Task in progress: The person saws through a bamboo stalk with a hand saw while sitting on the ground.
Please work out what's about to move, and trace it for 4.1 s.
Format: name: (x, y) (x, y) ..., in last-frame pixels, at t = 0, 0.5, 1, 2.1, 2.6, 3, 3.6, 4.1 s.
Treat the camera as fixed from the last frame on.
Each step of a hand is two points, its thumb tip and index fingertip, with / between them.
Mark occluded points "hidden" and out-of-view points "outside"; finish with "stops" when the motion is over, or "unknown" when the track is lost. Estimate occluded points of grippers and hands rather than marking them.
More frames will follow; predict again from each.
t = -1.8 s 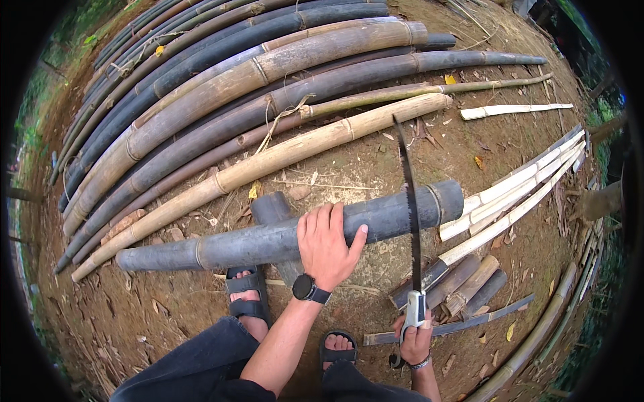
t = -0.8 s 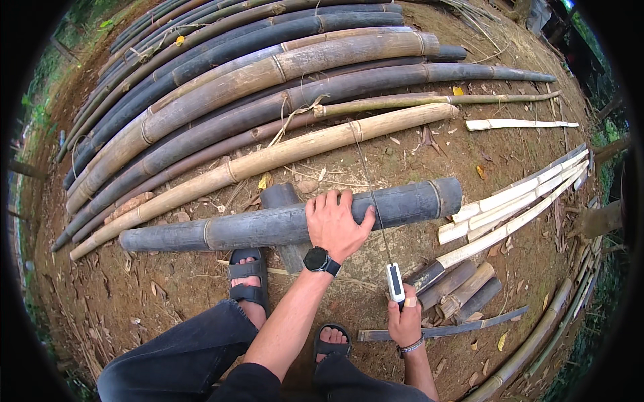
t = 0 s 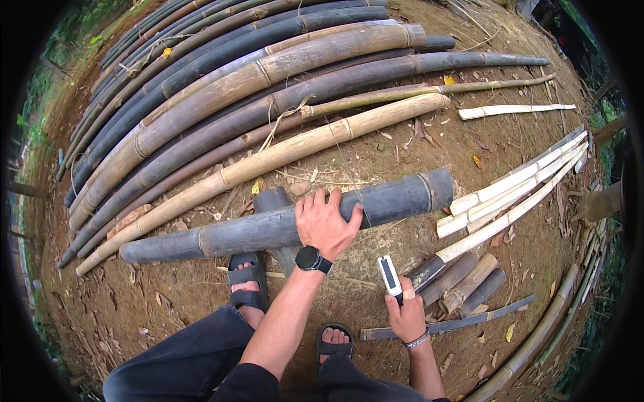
thick dark grey bamboo stalk: (285, 227) (284, 229) (277, 232) (272, 233) (270, 233) (270, 232) (274, 233) (280, 232)
left hand: (354, 207)/(338, 193) (349, 208)/(333, 195) (350, 210)/(333, 198) (346, 208)/(333, 200) (345, 205)/(332, 201) (346, 205)/(333, 200) (344, 206)/(332, 200) (341, 204)/(328, 199)
right hand: (385, 296)/(395, 279) (380, 294)/(389, 279) (379, 292)/(386, 280) (378, 292)/(386, 282) (379, 292)/(387, 282) (378, 289)/(386, 279) (376, 294)/(385, 283) (372, 290)/(381, 279)

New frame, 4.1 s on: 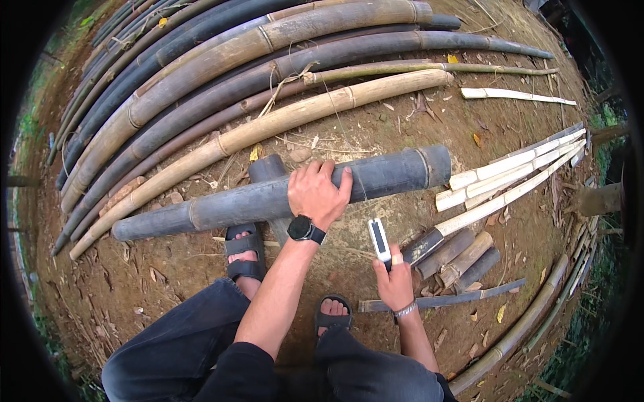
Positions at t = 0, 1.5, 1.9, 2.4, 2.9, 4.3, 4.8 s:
hand saw with white and black handle: (376, 230) (375, 221) (380, 236) (376, 218) (381, 237) (374, 216) (379, 237)
thick dark grey bamboo stalk: (281, 198) (274, 200) (271, 202) stops
right hand: (374, 260)/(382, 249) (370, 253)/(379, 247) (376, 264)/(380, 257) (370, 250)/(379, 241) (373, 264)/(381, 252) (367, 247)/(375, 241) (371, 263)/(379, 259)

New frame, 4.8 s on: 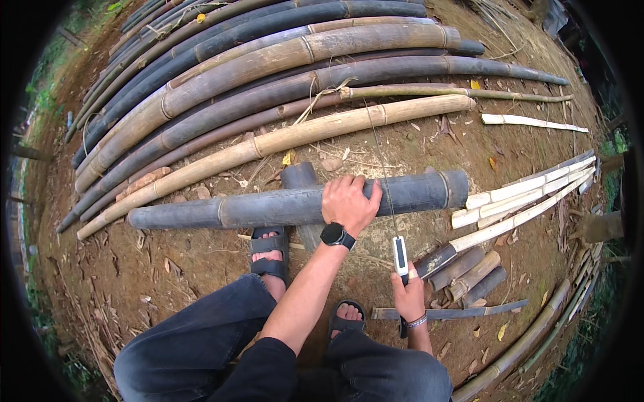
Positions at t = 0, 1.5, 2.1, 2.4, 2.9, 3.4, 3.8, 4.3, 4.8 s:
hand saw with white and black handle: (399, 246) (463, 261) (414, 263) (396, 248) (395, 246) (396, 247) (399, 233) (399, 251) (396, 235)
right hand: (391, 269)/(398, 266) (446, 290)/(452, 267) (413, 288)/(410, 277) (395, 275)/(396, 264) (395, 274)/(400, 262) (393, 273)/(400, 260) (395, 267)/(402, 254) (396, 274)/(400, 262) (395, 269)/(399, 257)

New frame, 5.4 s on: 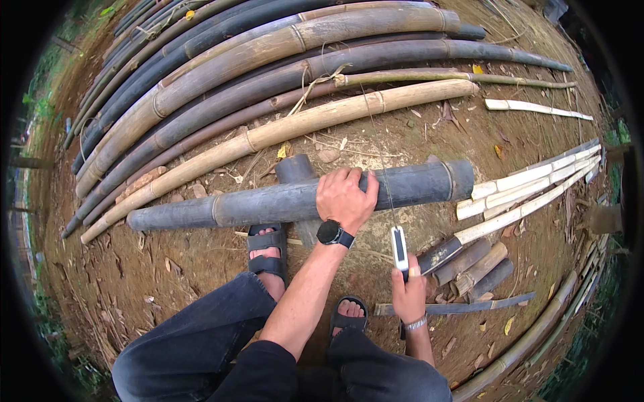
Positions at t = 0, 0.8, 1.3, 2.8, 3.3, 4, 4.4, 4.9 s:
hand saw with white and black handle: (397, 237) (390, 223) (393, 249) (378, 233) (383, 245) (386, 246) (383, 231) (384, 232)
left hand: (369, 173)/(359, 173) (364, 172)/(355, 171) (362, 173)/(353, 172) (353, 173)/(344, 172) (354, 175)/(344, 173) (356, 173)/(346, 171) stops
right hand: (393, 271)/(401, 259) (392, 258)/(398, 245) (390, 273)/(397, 260) (379, 265)/(387, 254) (382, 270)/(389, 260) (386, 272)/(391, 257) (384, 262)/(391, 253) (385, 263)/(391, 255)

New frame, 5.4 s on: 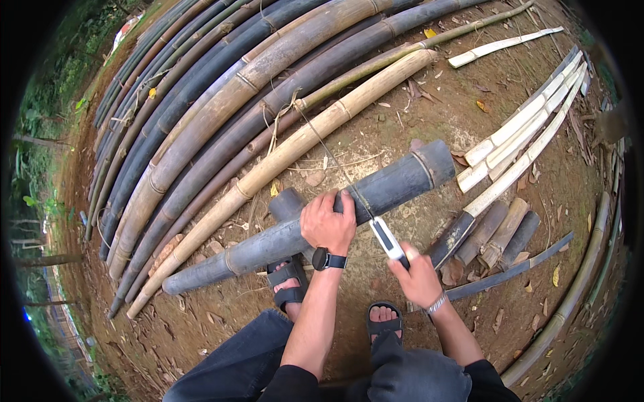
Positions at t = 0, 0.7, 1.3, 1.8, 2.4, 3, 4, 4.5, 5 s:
hand saw with white and black handle: (380, 228) (379, 224) (384, 228) (396, 251) (399, 236) (478, 236) (396, 242) (398, 240) (396, 226)
left hand: (341, 192)/(334, 192) (332, 189)/(332, 191) (335, 187)/(332, 191) (336, 186)/(332, 192) (336, 186)/(333, 191) (339, 191)/(337, 190) (338, 188)/(334, 192) (338, 183)/(334, 194) (356, 194)/(342, 189)
right hand: (388, 264)/(395, 254) (391, 259)/(398, 250) (393, 262)/(401, 256) (398, 273)/(404, 260) (404, 267)/(408, 259) (470, 274)/(468, 248) (405, 270)/(409, 253) (404, 268)/(408, 252) (402, 256)/(404, 245)

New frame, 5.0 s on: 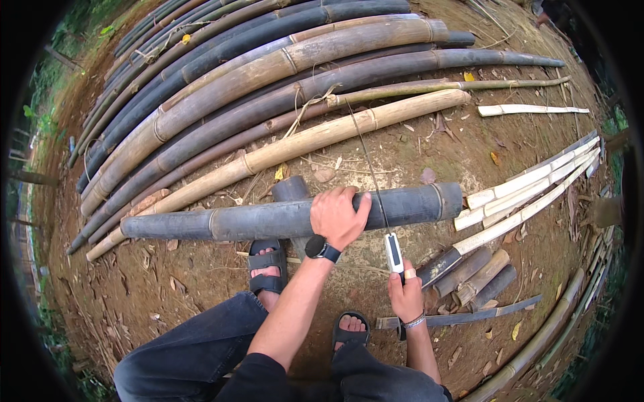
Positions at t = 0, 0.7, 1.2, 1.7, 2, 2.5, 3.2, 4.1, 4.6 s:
hand saw with white and black handle: (391, 243) (395, 231) (400, 251) (398, 235) (401, 232) (400, 221) (404, 235) (408, 238) (407, 241)
left hand: (367, 202)/(353, 193) (356, 226)/(347, 187) stops
right hand: (390, 272)/(393, 263) (398, 261)/(399, 253) (397, 277)/(402, 267) (398, 269)/(401, 262) (400, 262)/(401, 254) (399, 256)/(402, 249) (400, 263)/(403, 257) (405, 267)/(406, 264) (403, 269)/(405, 267)

